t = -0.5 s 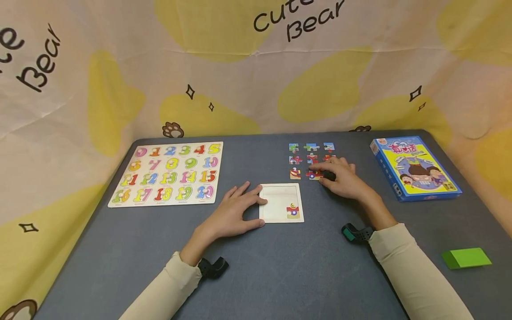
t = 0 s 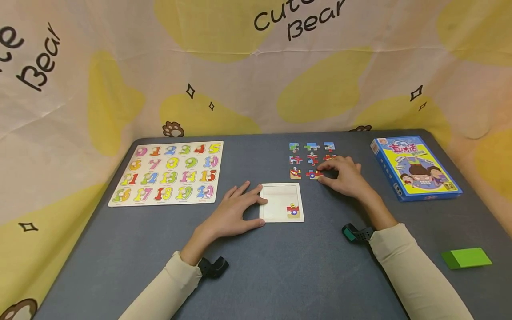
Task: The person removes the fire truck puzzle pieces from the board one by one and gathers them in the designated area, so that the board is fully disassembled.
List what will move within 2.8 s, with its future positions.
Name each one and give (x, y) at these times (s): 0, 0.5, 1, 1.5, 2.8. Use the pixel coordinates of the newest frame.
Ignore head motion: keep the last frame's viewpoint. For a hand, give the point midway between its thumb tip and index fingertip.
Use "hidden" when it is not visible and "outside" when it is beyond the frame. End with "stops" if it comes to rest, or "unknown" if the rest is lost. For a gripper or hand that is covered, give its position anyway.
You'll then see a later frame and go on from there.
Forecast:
right hand: (316, 175) (313, 173) (293, 198) (287, 213) (288, 215)

